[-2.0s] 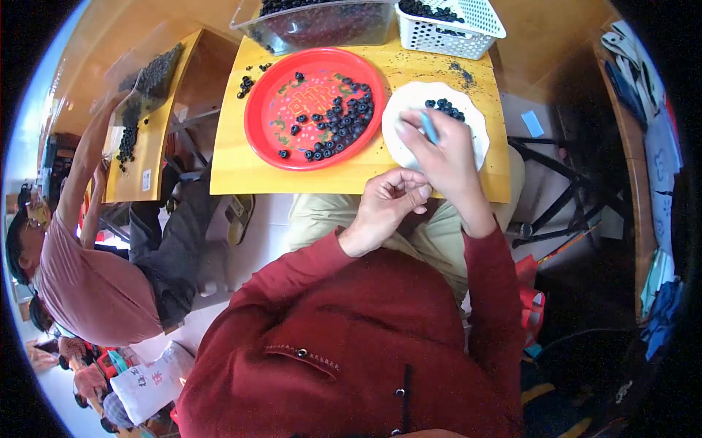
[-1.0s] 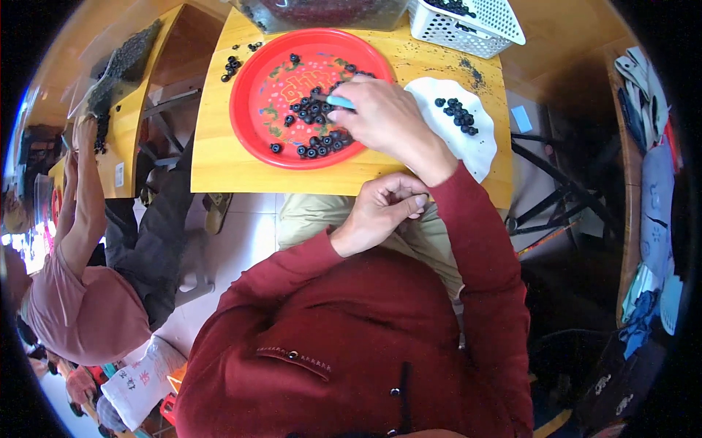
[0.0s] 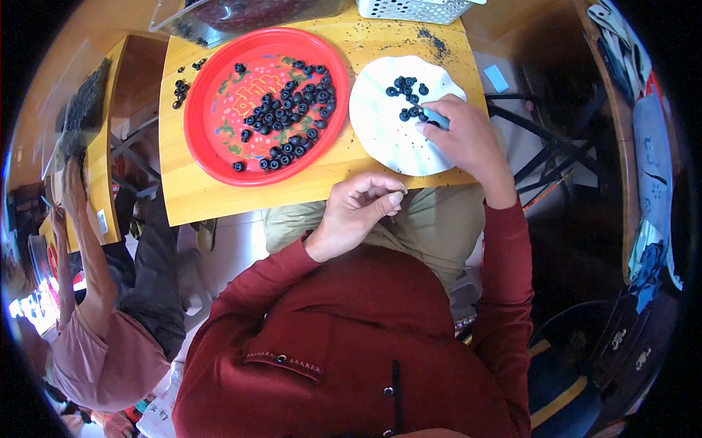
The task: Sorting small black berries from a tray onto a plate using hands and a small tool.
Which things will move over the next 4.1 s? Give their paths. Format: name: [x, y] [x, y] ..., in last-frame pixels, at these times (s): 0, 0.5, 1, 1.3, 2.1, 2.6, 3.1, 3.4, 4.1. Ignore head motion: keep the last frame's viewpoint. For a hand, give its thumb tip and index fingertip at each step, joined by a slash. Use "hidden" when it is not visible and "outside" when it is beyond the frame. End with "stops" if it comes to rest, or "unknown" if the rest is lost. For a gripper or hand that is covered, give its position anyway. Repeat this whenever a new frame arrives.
small light-blue craft knife: [435, 117] [412, 122] [444, 144] [455, 173] [475, 168] [481, 170] [475, 169] [457, 174] [463, 187]
small black berry: hidden hidden [414, 135] [415, 160] [427, 155] [438, 157] [438, 158] [438, 155] [443, 166]
left hand: [396, 198]/[401, 188] [393, 200]/[399, 189] [386, 196]/[391, 182] [395, 162]/[403, 149] [408, 153]/[416, 146] [420, 152]/[428, 144] [421, 154]/[429, 148] [422, 152]/[428, 147] [432, 163]/[438, 154]
right hand: [428, 128]/[429, 111] [410, 131]/[411, 112] [416, 145]/[416, 129] [413, 172]/[411, 154] [441, 161]/[430, 156] [452, 164]/[441, 151] [458, 164]/[446, 153] [461, 180]/[456, 154] [467, 194]/[463, 167]

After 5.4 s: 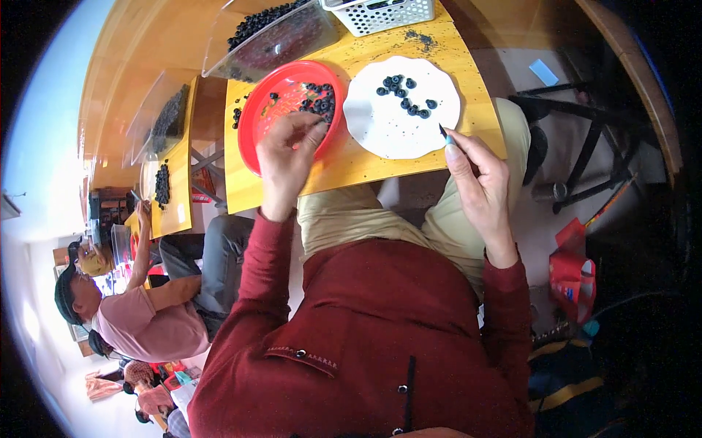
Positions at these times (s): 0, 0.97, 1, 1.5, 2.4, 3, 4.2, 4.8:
small light-blue craft knife: [451, 142] [477, 142] [478, 142] [453, 134] [441, 153] [442, 142] [452, 138] [467, 139]
small black berry: [423, 114] [422, 114] [422, 115] [413, 130] [404, 144] [401, 146] [397, 166] [345, 126]
left hand: [320, 129]/[316, 123] [420, 124]/[422, 111] [420, 125]/[422, 112] [405, 138]/[407, 122] [399, 150]/[403, 141] [389, 152]/[397, 140] [388, 168]/[393, 162] [339, 135]/[338, 127]
right hand: [450, 147]/[447, 134] [477, 148]/[473, 138] [477, 148]/[472, 137] [441, 138]/[434, 132] [413, 146]/[409, 145] [416, 146]/[416, 141] [450, 142]/[447, 131] [451, 137]/[456, 122]

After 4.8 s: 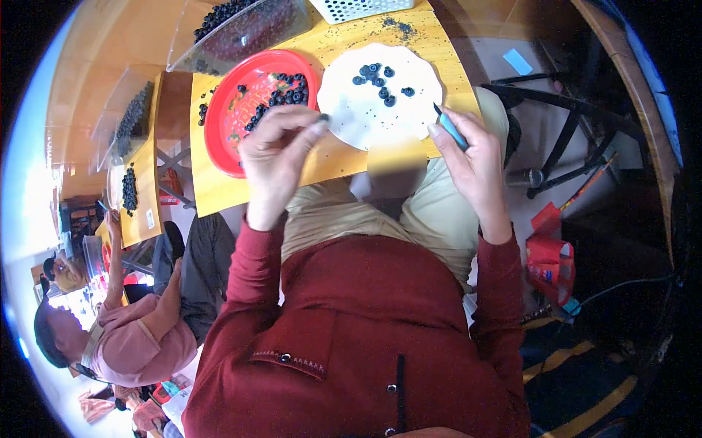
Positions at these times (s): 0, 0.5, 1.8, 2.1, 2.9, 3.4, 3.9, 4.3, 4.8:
small light-blue craft knife: [452, 130] [408, 91] [436, 128] [440, 129] [420, 133] [387, 142] [405, 138] [395, 152] [400, 155]
small black berry: [408, 92] hidden [387, 124] [391, 123] [377, 124] [372, 130] [365, 134] [376, 138] [378, 143]
left hand: [317, 127]/[315, 119] [312, 123]/[309, 115] [384, 134]/[386, 120] [385, 133]/[387, 121] [360, 126]/[369, 116] [352, 130]/[363, 120] [348, 135]/[360, 124] [354, 136]/[368, 128] [359, 141]/[372, 136]
right hand: [436, 128]/[440, 112] [419, 97]/[411, 83] [397, 124]/[393, 126] [398, 126]/[396, 128] [400, 137]/[402, 121] [390, 145]/[384, 131] [408, 146]/[402, 131] [397, 158]/[396, 142] [407, 157]/[405, 140]

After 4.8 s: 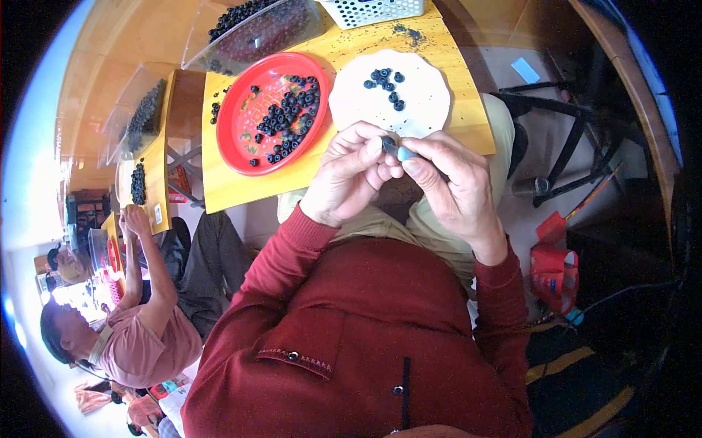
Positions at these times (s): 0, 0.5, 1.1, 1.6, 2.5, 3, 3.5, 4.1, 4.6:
small light-blue craft knife: [408, 155] [420, 161] [424, 170] [445, 150] [426, 161] [409, 153] [326, 86] [412, 103] [415, 117]
small black berry: [387, 143] [396, 148] [402, 157] [403, 155] [391, 157] [376, 147] hidden hidden hidden
small black berry: [398, 105] [398, 105] [398, 105] [398, 105] [398, 105] [398, 105] [399, 105] [399, 105] [370, 133]
left hand: [369, 141]/[381, 136] [377, 146]/[391, 139] [381, 152]/[396, 147] [384, 152]/[396, 150] [376, 149]/[386, 140] [356, 142]/[372, 139] [346, 153]/[357, 152] [364, 155]/[370, 152] [369, 147]/[368, 129]
right hand: [414, 157]/[412, 141] [425, 165]/[419, 145] [429, 174]/[423, 149] [449, 155]/[441, 138] [394, 174]/[397, 154] [377, 157]/[379, 139] [312, 99]/[319, 80] [408, 110]/[409, 99] [386, 133]/[390, 127]

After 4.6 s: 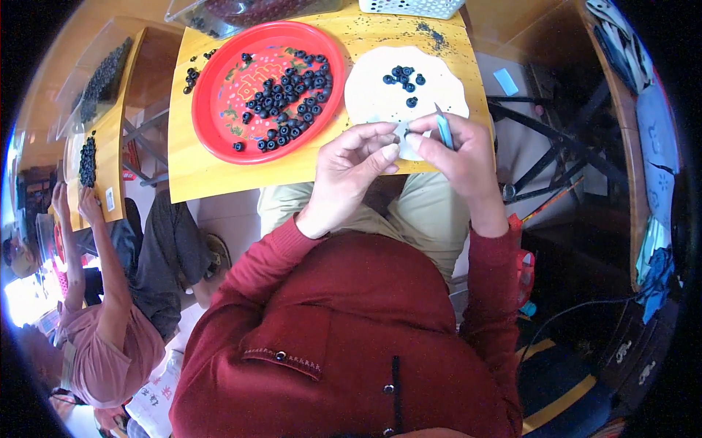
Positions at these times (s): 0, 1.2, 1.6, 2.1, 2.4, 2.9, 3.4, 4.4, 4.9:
small light-blue craft knife: [444, 130] [461, 151] [471, 152] [454, 150] [447, 155] [447, 164] [473, 141] [360, 96] [428, 105]
small black berry: [399, 138] [423, 143] [432, 146] [433, 143] [433, 143] [434, 149] [430, 157] hidden hidden
left hand: [391, 152]/[391, 131] [411, 151]/[416, 134] [413, 146]/[422, 136] [416, 144]/[425, 133] [411, 142]/[422, 134] [415, 144]/[424, 136] [411, 157]/[422, 148] [380, 140]/[394, 142] [393, 155]/[400, 156]
right hand: [413, 141]/[412, 133] [435, 140]/[424, 140] [444, 146]/[432, 146] [448, 152]/[440, 135] [449, 164]/[444, 140] [449, 170]/[447, 149] [476, 151]/[471, 133] [352, 101]/[354, 79] [422, 112]/[424, 95]

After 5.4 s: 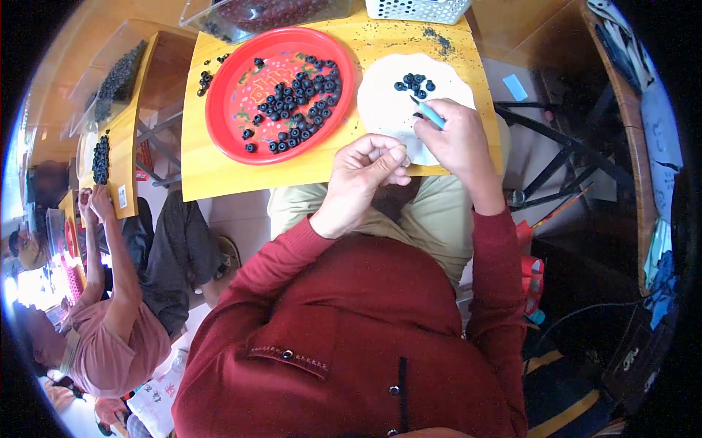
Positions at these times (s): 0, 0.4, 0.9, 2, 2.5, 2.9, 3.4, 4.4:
small light-blue craft knife: [431, 114] [454, 136] [458, 144] [469, 154] [449, 157] [449, 160] [480, 147] [451, 140]
small black berry: [418, 116] [413, 133] [417, 136] [430, 143] [428, 140] [428, 142] [452, 181] [426, 125]
left hand: [395, 151]/[401, 148] [400, 136]/[404, 121] [406, 140]/[411, 129] [418, 144]/[428, 136] [412, 139]/[424, 133] [416, 140]/[425, 133] [440, 172]/[451, 166] [398, 141]/[415, 144]
right hand: [422, 122]/[423, 111] [420, 137]/[411, 131] [428, 143]/[418, 131] [450, 149]/[438, 134] [449, 165]/[447, 142] [450, 167]/[448, 142] [479, 154]/[472, 136] [427, 140]/[433, 115]

